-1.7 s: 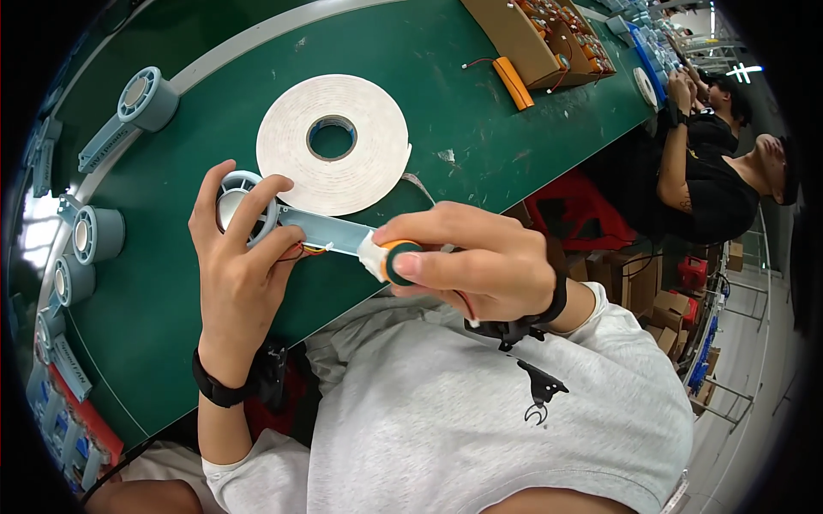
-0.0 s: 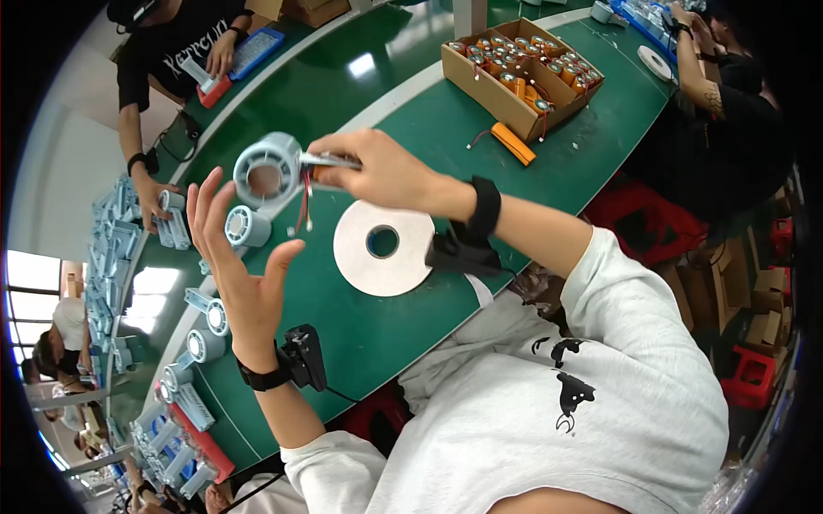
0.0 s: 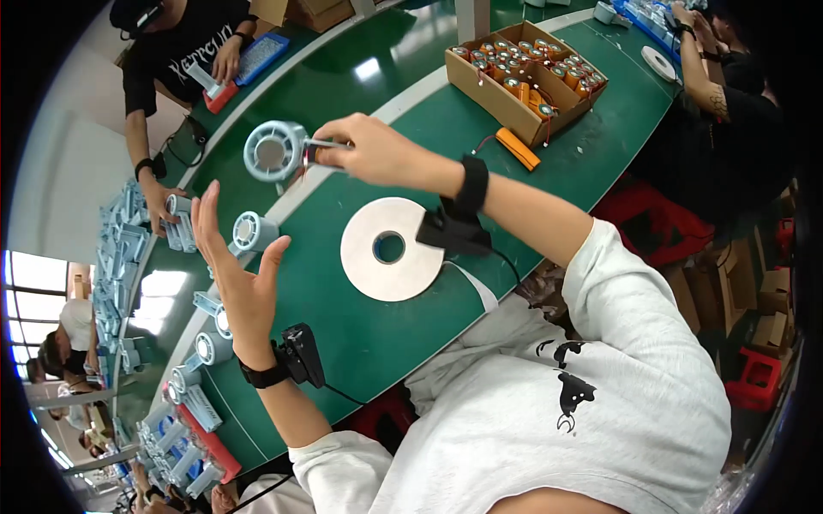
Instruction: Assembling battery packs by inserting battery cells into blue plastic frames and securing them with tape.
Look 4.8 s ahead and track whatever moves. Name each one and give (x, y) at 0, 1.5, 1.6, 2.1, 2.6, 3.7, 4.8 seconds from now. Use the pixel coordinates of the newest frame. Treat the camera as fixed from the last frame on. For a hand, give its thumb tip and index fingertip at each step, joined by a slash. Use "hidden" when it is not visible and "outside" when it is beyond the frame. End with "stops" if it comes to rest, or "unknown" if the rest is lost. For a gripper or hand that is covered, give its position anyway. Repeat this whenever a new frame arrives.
white foam tape roll: (391, 248) (224, 261) (243, 259) (348, 245) (383, 251) (391, 250) (409, 221)
light blue fan frame: (293, 150) (413, 62) (413, 62) (413, 62) (413, 62) hidden hidden
orange battery cell: (518, 148) (501, 300) (516, 282) (474, 233) (468, 195) (500, 72) (376, 311)
light blue fan frame: (249, 235) (249, 235) (249, 235) (249, 235) (249, 235) (249, 235) (308, 280)
left hand: (280, 234)/(226, 190) (300, 251)/(231, 252) (313, 262)/(242, 260) (427, 281)/(363, 253) (429, 276)/(374, 254) (431, 298)/(407, 260) (351, 304)/(345, 292)
right hand: (320, 160)/(325, 156) (479, 331)/(469, 314) (489, 298)/(482, 290) (434, 250)/(433, 217) (457, 154)/(448, 152) (506, 44)/(485, 37) (365, 312)/(355, 294)

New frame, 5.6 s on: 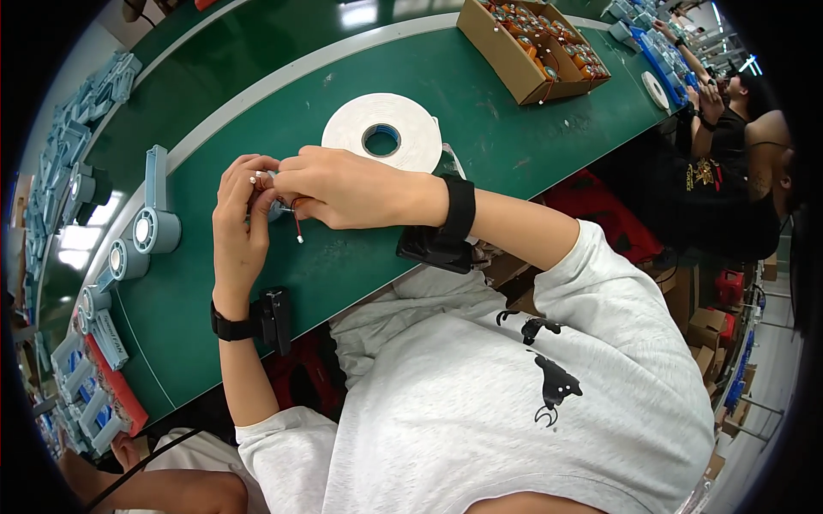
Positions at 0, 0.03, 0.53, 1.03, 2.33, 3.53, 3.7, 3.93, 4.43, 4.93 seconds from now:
orange battery cell: (355, 179) (355, 178) (355, 173) (345, 197) (331, 210) outside stops
light blue fan frame: (279, 203) (280, 203) (318, 201) (310, 196) (290, 201) outside stops
bunch of orange battery cells: hidden hidden hidden hidden hidden hidden hidden hidden (502, 25) outside
left hand: (271, 190)/(274, 180) (272, 192)/(276, 183) (290, 191)/(299, 182) (286, 194)/(298, 181) (294, 210)/(296, 184) (370, 163)/(390, 96) (344, 179)/(351, 132) (340, 168)/(347, 142) (364, 167)/(372, 146) (222, 184)/(205, 155)
right hand: (305, 208)/(301, 203) (306, 209)/(301, 205) (386, 183)/(413, 180) (353, 209)/(351, 201) (338, 212)/(318, 203) (499, 12)/outside (469, 17)/(480, 4) (470, 12)/(480, 6) (504, 5)/(506, 7) outside

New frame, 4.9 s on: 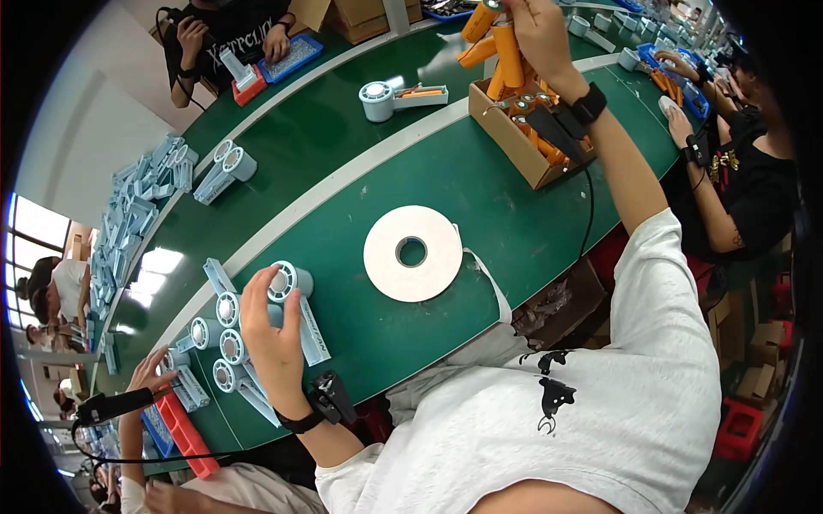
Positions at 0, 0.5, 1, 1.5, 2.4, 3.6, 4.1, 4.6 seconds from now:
white foam tape roll: (413, 253) (413, 253) (413, 253) (413, 253) (413, 253) (334, 264) (353, 262) (430, 261)
bunch of orange battery cells: (499, 49) (482, 188) (475, 181) stops
pair of light blue fan frames: (225, 171) (225, 171) (270, 132) (644, 87) (629, 117) stops
orange battery cell: hidden hidden hidden hidden (503, 187) (492, 264) (453, 210) (553, 122)
left hand: (293, 290)/(277, 267) (223, 191)/(205, 155) (249, 166)/(236, 158) (618, 96)/(605, 62) (351, 357)/(298, 330) (392, 293)/(339, 264) (406, 288)/(360, 261) (456, 295)/(433, 270)
right hand: outside (466, 164)/(466, 148) (608, 200)/(612, 190) (595, 181)/(606, 184) (538, 203)/(543, 206) (484, 271)/(473, 253) (460, 220)/(453, 207) (595, 109)/(574, 92)

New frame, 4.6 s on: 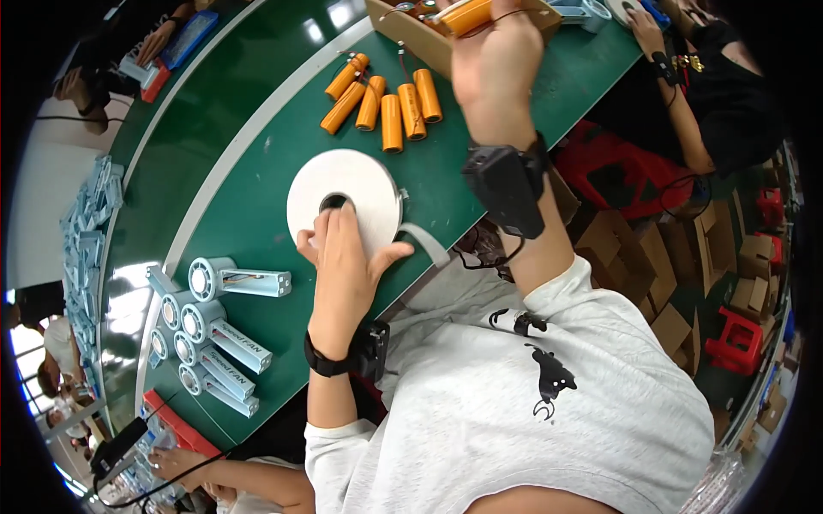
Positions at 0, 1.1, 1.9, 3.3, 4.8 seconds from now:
white foam tape roll: (343, 206) (358, 167) (358, 167) (358, 167) (213, 221)
orange battery cell: (465, 15) (263, 355) (275, 312) (184, 60) (184, 60)
light blue fan frame: (231, 278) (275, 289) (254, 318) (167, 101) (167, 101)
orange battery cell: (427, 95) (427, 95) (427, 95) (416, 94) (415, 214)
left hand: (385, 237)/(349, 214) (279, 289)/(279, 281) (276, 294)/(263, 270) (189, 243)/(157, 211) (276, 232)/(217, 222)
right hand: outside (338, 303)/(309, 282) (308, 287)/(302, 272) (423, 103)/(430, 90) (383, 243)/(389, 234)

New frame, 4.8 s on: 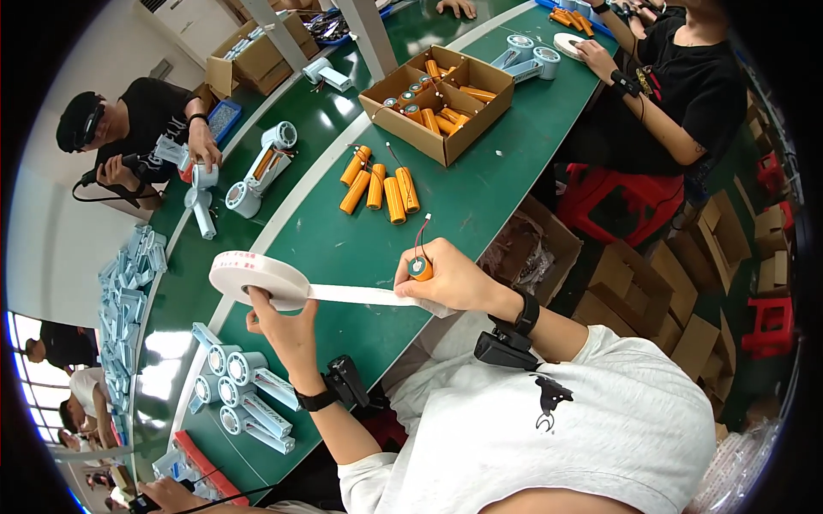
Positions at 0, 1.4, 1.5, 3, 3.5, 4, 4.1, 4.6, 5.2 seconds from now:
white foam tape roll: (260, 283) (357, 281) (356, 276) (341, 289) (341, 289) (341, 289) (341, 289) (341, 289) (240, 321)
orange battery cell: (420, 269) (411, 116) (419, 102) (280, 412) (289, 394) (269, 269) (240, 218) (260, 205) (260, 205)
light blue fan frame: (260, 377) (260, 377) (260, 377) (290, 385) (281, 392) (250, 271) (229, 226) (263, 199) (263, 199)
orange battery cell: (355, 191) (355, 191) (355, 191) (355, 191) (355, 191) (355, 191) (349, 198) (359, 169) (384, 313)
left hand: (312, 292)/(263, 284) (387, 289)/(353, 280) (395, 294)/(363, 283) (301, 366)/(301, 360) (311, 379)/(291, 358) (241, 283)/(228, 243) (213, 247)/(200, 216) (365, 345)/(337, 302) (298, 310)/(256, 312)
right hand: (397, 293)/(402, 286) (415, 104)/(403, 105) (438, 75)/(421, 78) (340, 367)/(321, 359) (334, 364)/(323, 357) (304, 257)/(297, 256) (333, 181)/(327, 173) (355, 179)/(350, 164) (376, 341)/(371, 325)

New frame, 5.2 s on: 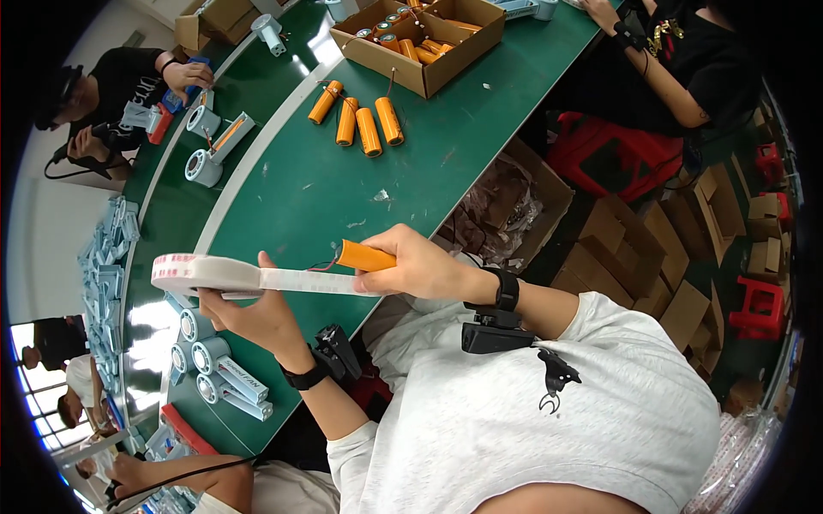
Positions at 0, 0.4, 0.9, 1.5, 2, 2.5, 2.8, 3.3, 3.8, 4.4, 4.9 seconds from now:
white foam tape roll: (208, 276) (251, 259) (248, 265) (313, 220) stops
orange battery cell: (366, 257) (353, 218) (334, 191) (294, 148) (298, 234) (306, 290) (314, 301) (311, 310) (318, 310) (298, 312) (196, 192)
light blue fan frame: (225, 366) (225, 366) (225, 366) (225, 366) (242, 353) (295, 325) (287, 334) (283, 339) (290, 333) (269, 328) (188, 207)
left hand: (270, 258)/(224, 265) (311, 265)/(260, 262) (306, 258)/(259, 264) (328, 248)/(320, 224) (243, 347)/(226, 332) (297, 338)/(281, 333) (279, 335)/(273, 334) (262, 321)/(261, 322) (271, 328)/(268, 325) (241, 329)/(239, 325) (158, 197)/(155, 193)
right hand: (356, 287)/(351, 270) (330, 224)/(316, 217) (303, 180)/(300, 183) (253, 122)/(221, 128) (304, 374)/(291, 365) (285, 315)/(266, 302) (304, 319)/(285, 317) (307, 334)/(297, 326) (310, 335)/(300, 329) (295, 312)/(276, 306) (352, 146)/(360, 127)

